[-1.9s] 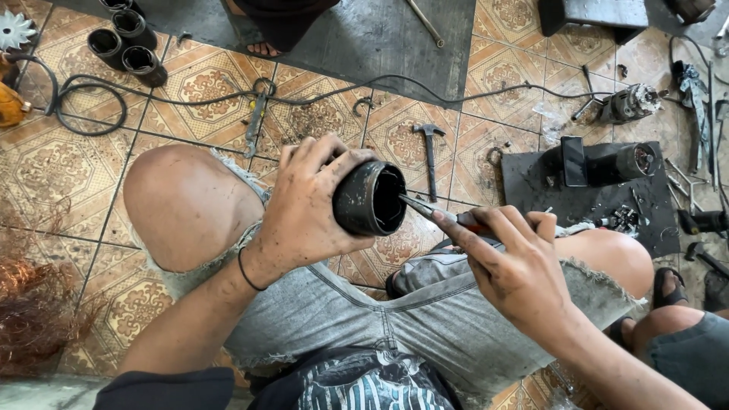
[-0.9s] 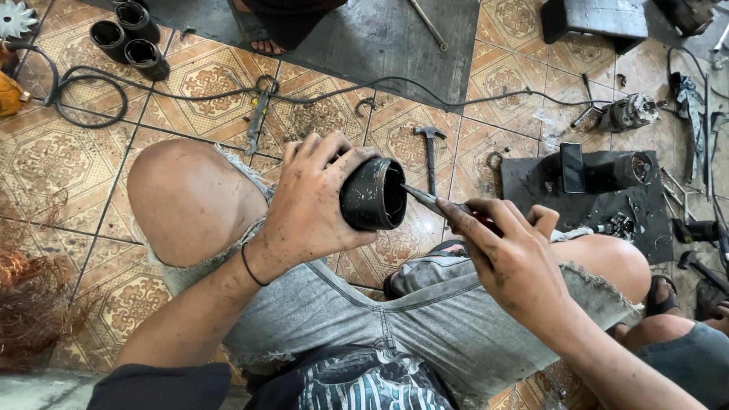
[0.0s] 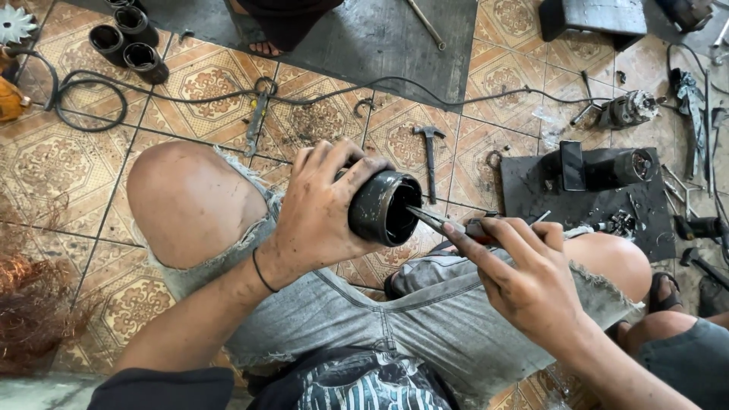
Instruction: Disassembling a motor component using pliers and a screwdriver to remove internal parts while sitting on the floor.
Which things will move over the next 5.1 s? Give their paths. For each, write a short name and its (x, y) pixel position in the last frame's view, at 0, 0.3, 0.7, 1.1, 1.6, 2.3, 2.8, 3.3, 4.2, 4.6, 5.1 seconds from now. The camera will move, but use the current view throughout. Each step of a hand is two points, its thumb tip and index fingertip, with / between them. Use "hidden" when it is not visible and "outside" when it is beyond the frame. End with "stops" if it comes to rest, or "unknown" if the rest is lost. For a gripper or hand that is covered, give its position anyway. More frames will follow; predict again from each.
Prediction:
orange-handled needle-nose pliers: (461, 228) (465, 225) (469, 217) (457, 217) (456, 228) (491, 225) (472, 217) (470, 218) (480, 226) (469, 235) (469, 238)
left hand: (398, 236)/(389, 166) (400, 237)/(391, 164) (393, 231)/(386, 157) (391, 232)/(384, 155) (396, 230)/(389, 155) (392, 254)/(394, 180) (392, 255)/(388, 179) (390, 252)/(387, 172) (393, 237)/(394, 167) (392, 230)/(396, 164) (401, 243)/(390, 165)
right hand: (478, 260)/(445, 227) (480, 258)/(452, 220) (482, 243)/(463, 204) (467, 239)/(449, 203) (468, 253)/(445, 213) (514, 259)/(480, 204) (493, 252)/(458, 212) (492, 259)/(456, 210) (507, 261)/(475, 215) (487, 260)/(460, 218) (490, 271)/(456, 216)

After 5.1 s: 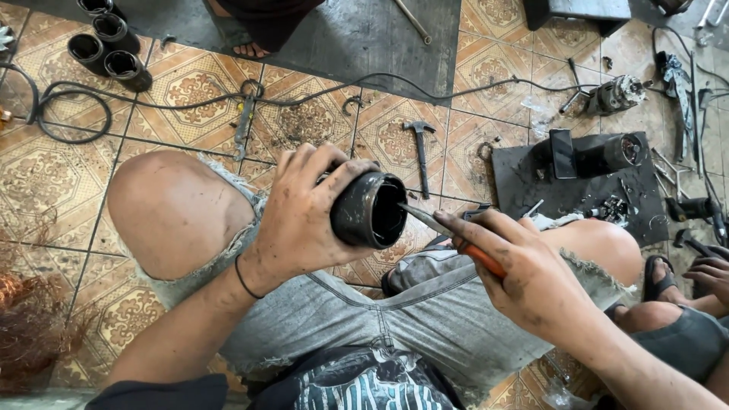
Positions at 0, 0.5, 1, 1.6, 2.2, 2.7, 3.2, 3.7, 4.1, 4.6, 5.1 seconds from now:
black cylindrical motor housing: (368, 210) (363, 200) (365, 211) (366, 210) (363, 212) (362, 232) (360, 234) (357, 230) (356, 227) (358, 234) (363, 236)
orange-handled needle-nose pliers: (457, 233) (465, 217) (457, 228) (453, 225) (452, 226) (450, 236) (448, 242) (414, 281) (414, 285) (446, 247) (441, 241)
left hand: (389, 242)/(373, 164) (365, 248)/(369, 169) (368, 244)/(373, 172) (374, 235)/(370, 168) (370, 229)/(370, 167) (343, 248)/(386, 200) (347, 233)/(384, 203) (349, 209)/(390, 200) (354, 238)/(383, 191) (352, 232)/(387, 201) (341, 236)/(388, 204)
right hand: (479, 265)/(442, 212) (497, 243)/(450, 197) (479, 250)/(441, 205) (476, 246)/(440, 198) (477, 248)/(446, 206) (479, 249)/(442, 226) (461, 265)/(440, 240) (421, 295)/(396, 284) (419, 306)/(399, 268) (493, 262)/(437, 227) (488, 249)/(432, 219)

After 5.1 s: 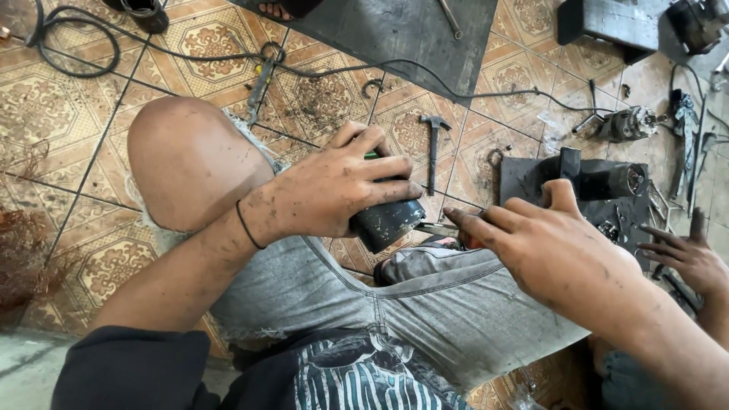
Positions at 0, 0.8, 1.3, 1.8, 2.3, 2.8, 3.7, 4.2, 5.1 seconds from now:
black cylindrical motor housing: (385, 219) (385, 214) (380, 182) (396, 183) (398, 184) (398, 180) (392, 176) (395, 179) (397, 193)
orange-handled needle-nose pliers: (461, 235) (417, 271) (465, 267) (462, 235) (465, 231) (453, 229) (440, 236) (458, 228) (466, 234)
left hand: (361, 216)/(416, 189) (375, 211)/(422, 183) (372, 212)/(402, 140) (414, 220)/(406, 143) (411, 213)/(408, 140) (407, 207)/(407, 135) (400, 210)/(405, 131) (405, 212)/(410, 133) (410, 208)/(416, 151)
right hand: (508, 249)/(456, 211) (429, 282)/(401, 272) (467, 292)/(463, 246) (457, 257)/(457, 207) (467, 246)/(456, 204) (448, 246)/(452, 197) (445, 259)/(435, 213) (455, 253)/(456, 198) (468, 260)/(463, 208)

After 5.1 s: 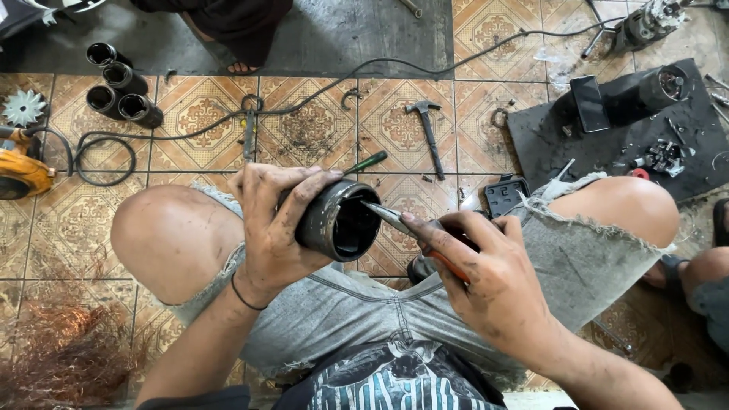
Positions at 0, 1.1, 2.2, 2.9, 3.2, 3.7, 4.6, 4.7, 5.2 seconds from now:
black cylindrical motor housing: (338, 219) (337, 208) (332, 223) (355, 239) (354, 241) (354, 243) (361, 230) stops
orange-handled needle-nose pliers: (421, 237) (428, 225) (412, 288) (454, 241) (452, 238) (453, 238) (454, 254) (451, 264) (452, 253)
left hand: (363, 226)/(337, 174) (366, 231)/(335, 163) (341, 211)/(361, 199) (371, 280)/(363, 198) (364, 282)/(364, 204) (350, 292)/(363, 218) (369, 249)/(364, 187) (370, 246)/(369, 188) (371, 268)/(366, 188)
right hand: (437, 261)/(404, 213) (442, 245)/(409, 200) (428, 298)/(406, 275) (484, 260)/(444, 234) (505, 265)/(428, 228) (506, 261)/(426, 239) (464, 290)/(436, 231) (459, 296)/(437, 241) (468, 271)/(438, 234)

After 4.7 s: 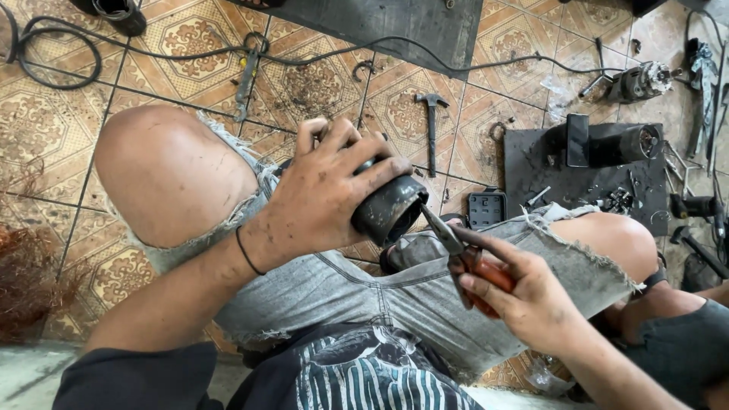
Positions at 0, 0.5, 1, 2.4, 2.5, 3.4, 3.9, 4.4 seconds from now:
black cylindrical motor housing: (387, 206) (386, 206) (387, 210) (387, 198) (389, 200) (384, 196) (383, 195) (377, 193)
orange-handled needle-nose pliers: (462, 256) (459, 246) (474, 233) (450, 262) (446, 261) (438, 265) (437, 264) (431, 259)
left hand: (386, 223)/(411, 163) (382, 245)/(403, 162) (387, 256)/(403, 173) (395, 201)/(406, 156) (397, 203)/(409, 160) (395, 199)/(410, 166) (387, 188)/(412, 170) (380, 187)/(408, 171)
right hand: (464, 289)/(452, 232) (469, 267)/(451, 225) (496, 264)/(455, 222) (463, 292)/(450, 235) (462, 289)/(444, 233) (456, 289)/(441, 237) (454, 287)/(440, 238) (444, 282)/(428, 231)

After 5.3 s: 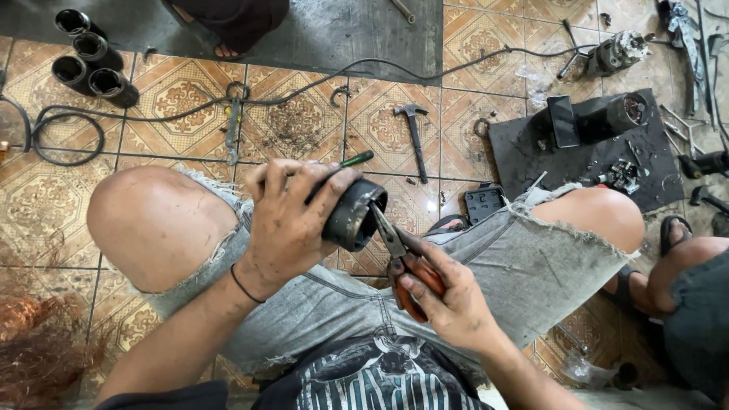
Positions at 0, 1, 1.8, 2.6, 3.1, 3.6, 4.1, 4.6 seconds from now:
black cylindrical motor housing: (350, 212) (336, 195) (351, 215) (345, 215) (346, 206) (352, 202) (309, 137) (320, 118)
orange-handled needle-nose pliers: (403, 261) (433, 239) (430, 224) (404, 238) (395, 236) (420, 227) (402, 220) (362, 203)
left hand: (361, 218)/(360, 169) (357, 230)/(339, 153) (360, 238)/(364, 178) (355, 233)/(356, 178) (352, 224)/(353, 167) (365, 221)/(357, 157) (286, 126)/(310, 121) (297, 115)/(317, 117)
right hand: (401, 287)/(396, 237) (446, 271)/(415, 236) (462, 247)/(444, 251) (410, 260)/(373, 215) (407, 259)/(379, 211) (431, 253)/(401, 202) (399, 238)/(397, 193) (372, 217)/(364, 175)

